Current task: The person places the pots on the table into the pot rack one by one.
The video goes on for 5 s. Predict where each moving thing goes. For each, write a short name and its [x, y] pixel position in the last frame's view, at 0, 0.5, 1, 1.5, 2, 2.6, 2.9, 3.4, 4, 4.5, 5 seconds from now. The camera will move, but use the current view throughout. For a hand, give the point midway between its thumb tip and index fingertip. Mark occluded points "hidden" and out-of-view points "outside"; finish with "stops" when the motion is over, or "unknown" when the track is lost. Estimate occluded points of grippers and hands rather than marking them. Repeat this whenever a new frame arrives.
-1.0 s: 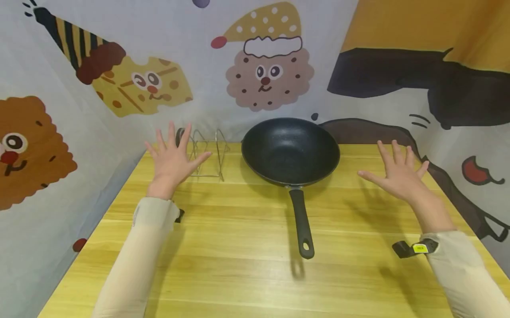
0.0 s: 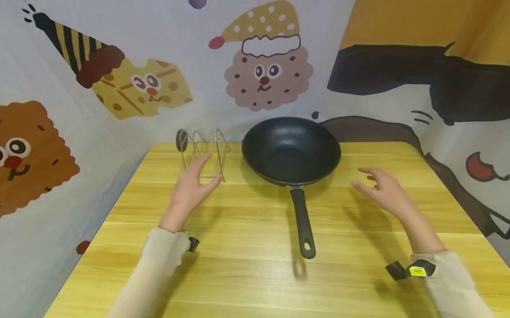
black wok with long handle: [292, 154] [292, 154] [292, 154] [292, 154] [291, 154] [293, 153] [297, 146] [301, 124] [288, 110] [276, 107] [253, 93]
left hand: [217, 165] [245, 188] [273, 206] [298, 222] [312, 224] [303, 220] [299, 221] [296, 223] [283, 221] [272, 219] [260, 217]
right hand: [358, 175] [334, 186] [314, 195] [304, 198] [296, 199] [290, 193] [288, 191] [285, 190] [271, 194] [260, 192] [249, 192]

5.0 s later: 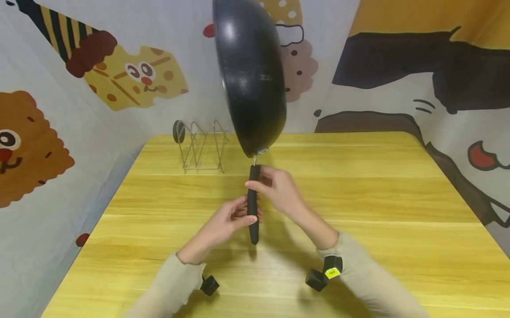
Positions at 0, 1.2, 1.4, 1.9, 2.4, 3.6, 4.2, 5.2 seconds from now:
black wok with long handle: [252, 81] [167, 87] [165, 88] [171, 101] [177, 111] [183, 119] stops
left hand: [260, 209] [210, 209] [210, 210] [206, 212] [207, 213] [208, 212] [209, 213] [200, 208]
right hand: [248, 183] [196, 186] [195, 187] [193, 190] [194, 191] [195, 191] [200, 191] [207, 193]

